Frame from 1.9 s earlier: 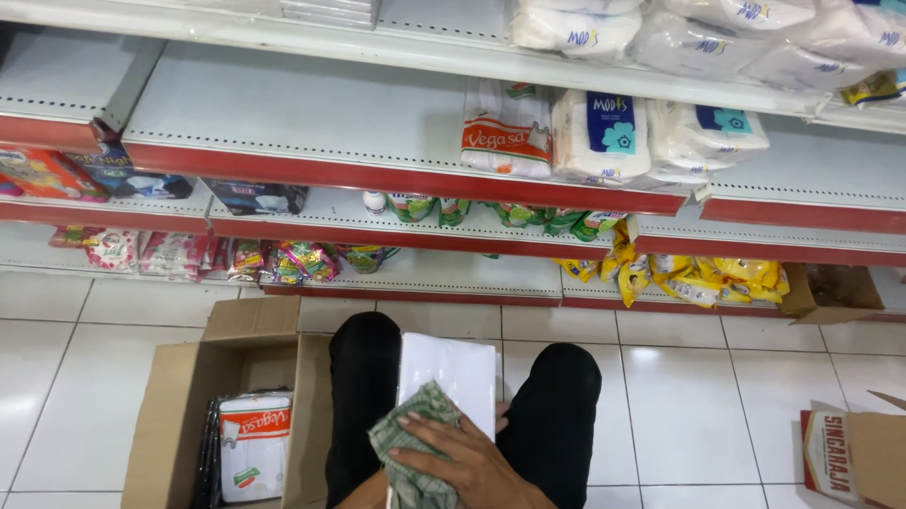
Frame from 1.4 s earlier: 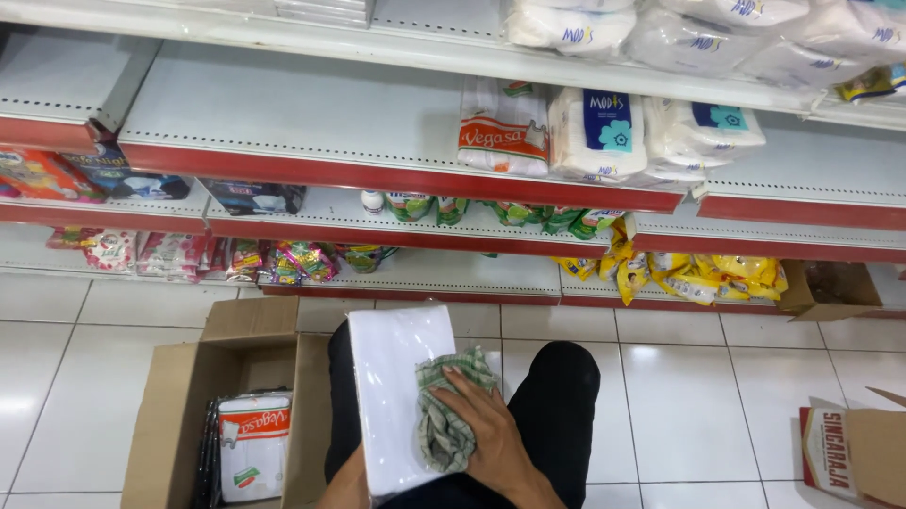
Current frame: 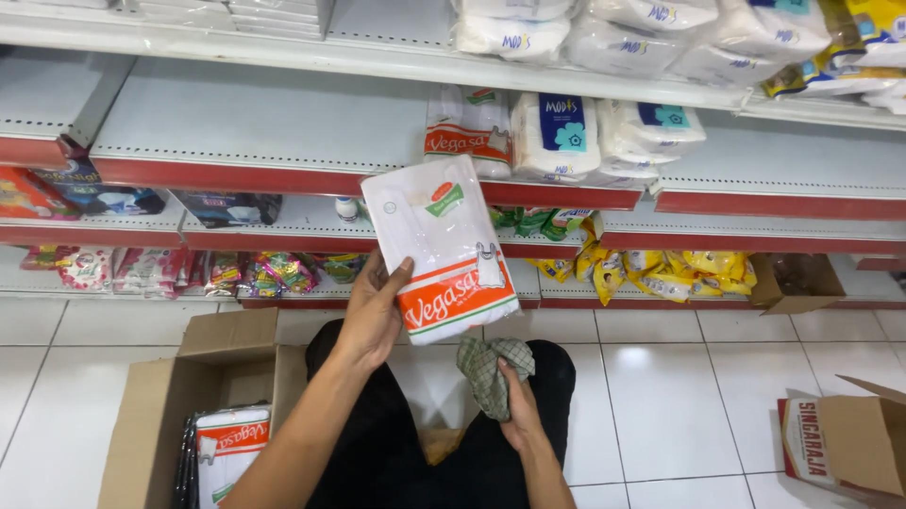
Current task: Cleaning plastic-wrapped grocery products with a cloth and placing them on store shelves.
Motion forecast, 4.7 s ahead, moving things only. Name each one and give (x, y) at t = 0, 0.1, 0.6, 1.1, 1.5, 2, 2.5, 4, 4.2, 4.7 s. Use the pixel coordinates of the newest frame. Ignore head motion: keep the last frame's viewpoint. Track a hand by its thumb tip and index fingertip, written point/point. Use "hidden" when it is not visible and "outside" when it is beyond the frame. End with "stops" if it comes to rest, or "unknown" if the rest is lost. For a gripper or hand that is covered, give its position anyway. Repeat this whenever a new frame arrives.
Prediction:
green checked cloth: (491, 372) (491, 371) (494, 367) (494, 361) (490, 361) (490, 365) (484, 370) (458, 360) (456, 360) (449, 361)
white and orange Vegasa pack: (440, 250) (442, 240) (444, 137) (463, 123) (465, 115) (478, 118) (468, 116) stops
left hand: (407, 262)/(405, 240) (404, 246)/(403, 228) (388, 123)/(402, 133) (425, 99)/(429, 102) (443, 107)/(425, 92) (462, 116)/(433, 96) (430, 106)/(398, 95) (284, 449)/(241, 454) (288, 445)/(255, 454) (283, 431)/(221, 419)
right hand: (504, 363)/(494, 353) (504, 361)/(493, 352) (505, 358)/(497, 350) (504, 352)/(497, 348) (498, 350)/(500, 350) (496, 358)/(492, 357) (488, 367)/(481, 362) (449, 353)/(464, 349) (448, 352)/(464, 347) (439, 355)/(458, 349)

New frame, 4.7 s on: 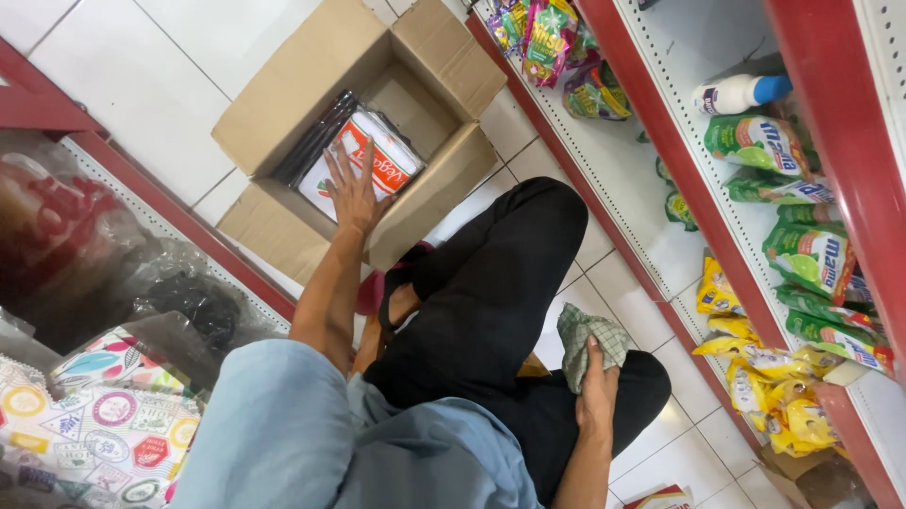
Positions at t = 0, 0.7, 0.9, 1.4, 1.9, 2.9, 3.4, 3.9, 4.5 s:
green checked cloth: (587, 342) (590, 343) (590, 348) (596, 359) (603, 360) (705, 435) (732, 408) (741, 402) (824, 393)
white and orange Vegasa pack: (360, 170) (366, 172) (368, 179) (405, 198) (629, 291) (655, 363) (669, 353) (638, 351) (621, 362)
left hand: (396, 201)/(368, 137) (385, 180)/(387, 144) (379, 182)/(381, 164) (421, 194)/(415, 153) (633, 275)/(606, 238) (587, 314)/(595, 329) (612, 284)/(656, 357) (595, 282)/(634, 349) (594, 285)/(628, 351)
right hand: (594, 339)/(598, 335) (594, 341)/(594, 336) (597, 347)/(595, 340) (602, 359)/(595, 345) (611, 362)/(599, 349) (711, 421)/(701, 389) (728, 401)/(730, 386) (729, 394)/(738, 385) (786, 381)/(870, 395)

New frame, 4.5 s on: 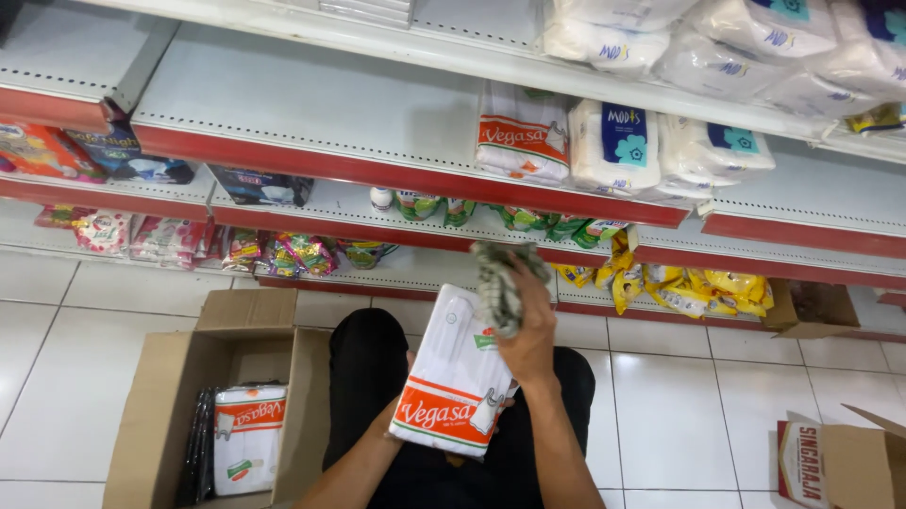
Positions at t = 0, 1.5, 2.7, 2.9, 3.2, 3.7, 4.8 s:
green checked cloth: (503, 283) (428, 378) (451, 422) (437, 455) (528, 346) (467, 436) (548, 397)
white and orange Vegasa pack: (456, 372) (464, 371) (454, 362) (447, 355) (470, 401) (442, 362) (453, 338)
left hand: (402, 346)/(473, 357) (434, 343)/(470, 348) (405, 312)/(472, 314) (402, 306)/(461, 310) (420, 332)/(486, 331) (378, 308)/(446, 302) (389, 310)/(411, 305)
right hand: (487, 296)/(512, 263) (434, 416)/(415, 366) (447, 454)/(437, 412) (457, 506)/(432, 482) (507, 376)/(521, 326) (488, 464)/(458, 427) (514, 407)/(522, 381)

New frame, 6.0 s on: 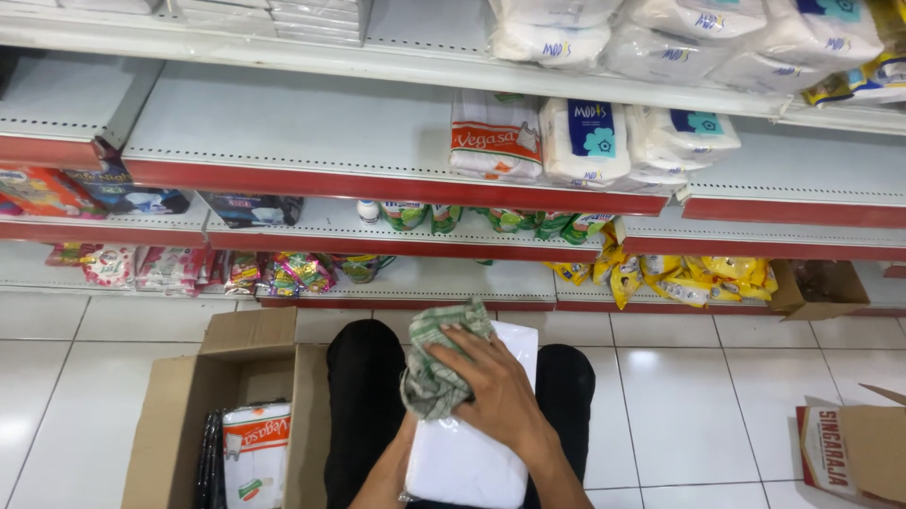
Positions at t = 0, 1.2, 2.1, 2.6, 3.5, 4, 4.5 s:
green checked cloth: (440, 361) (404, 473) (430, 470) (487, 342) (466, 356) (559, 341) (467, 391)
white and orange Vegasa pack: (471, 417) (433, 376) (409, 362) (438, 384) (446, 421) (400, 332) (361, 320)
left hand: (431, 370)/(481, 381) (381, 329)/(439, 319) (354, 329)/(403, 309) (396, 353)/(426, 344) (440, 376)/(459, 360) (353, 349)/(384, 320) (315, 356)/(338, 315)
right hand: (447, 406)/(428, 344) outside/(394, 478) outside/(423, 475) (475, 355)/(487, 332) (481, 379)/(482, 327) (545, 356)/(559, 337) (464, 401)/(458, 379)

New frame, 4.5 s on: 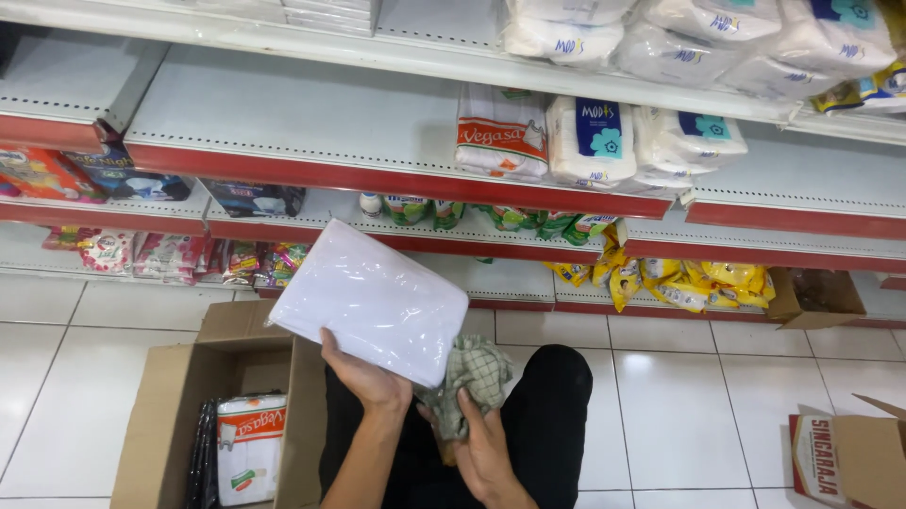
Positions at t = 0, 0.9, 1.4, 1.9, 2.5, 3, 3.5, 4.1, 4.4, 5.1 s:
green checked cloth: (470, 379) (495, 376) (540, 365) (571, 363) (561, 357) (560, 356) (559, 355) (556, 353) (545, 356) (520, 340)
white and orange Vegasa pack: (369, 303) (468, 320) (438, 282) (450, 189) (514, 123) stops
left hand: (323, 334)/(346, 296) (441, 337)/(475, 335) (417, 318)/(413, 293) (412, 229)/(415, 201) (481, 108)/(491, 103) (495, 110)/(471, 79) (481, 111)/(465, 91) (364, 155)/(384, 138) (269, 329)/(270, 320) (269, 404)/(259, 383)
right hand: (467, 388)/(461, 367) (485, 384)/(505, 351) (516, 381)/(528, 356) (554, 367)/(564, 358) (544, 363)/(553, 362) (546, 362)/(558, 355) (544, 361)/(555, 356) (540, 361)/(549, 358) (529, 365)/(538, 357) (506, 350)/(514, 339)

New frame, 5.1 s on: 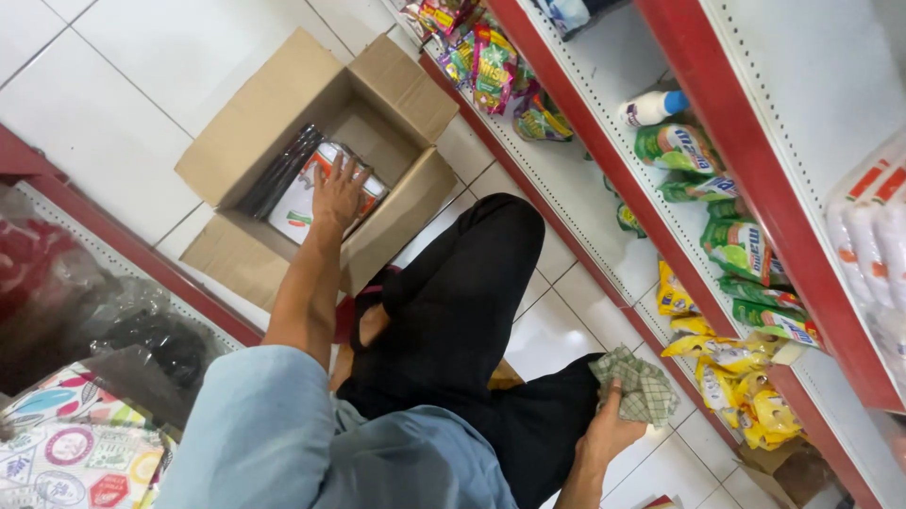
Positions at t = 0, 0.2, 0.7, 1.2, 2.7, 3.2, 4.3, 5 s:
green checked cloth: (636, 386) (640, 385) (648, 400) (659, 413) (683, 433) (705, 429) (587, 406) (599, 425)
white and orange Vegasa pack: (323, 195) (331, 199) (319, 215) (536, 169) (625, 336) (626, 375) (607, 336) (632, 336)
left hand: (361, 193)/(368, 167) (360, 203)/(368, 172) (330, 212)/(334, 195) (523, 198)/(516, 165) (617, 324)/(654, 362) (629, 344)/(671, 377) (578, 341)/(605, 337) (623, 336)/(657, 349)
right hand: (616, 381)/(628, 376) (620, 379)/(631, 376) (631, 391)/(643, 391) (648, 407)/(657, 400) (590, 449)/(699, 430) (622, 426)/(709, 412) (535, 436)/(588, 409) (539, 437)/(607, 415)

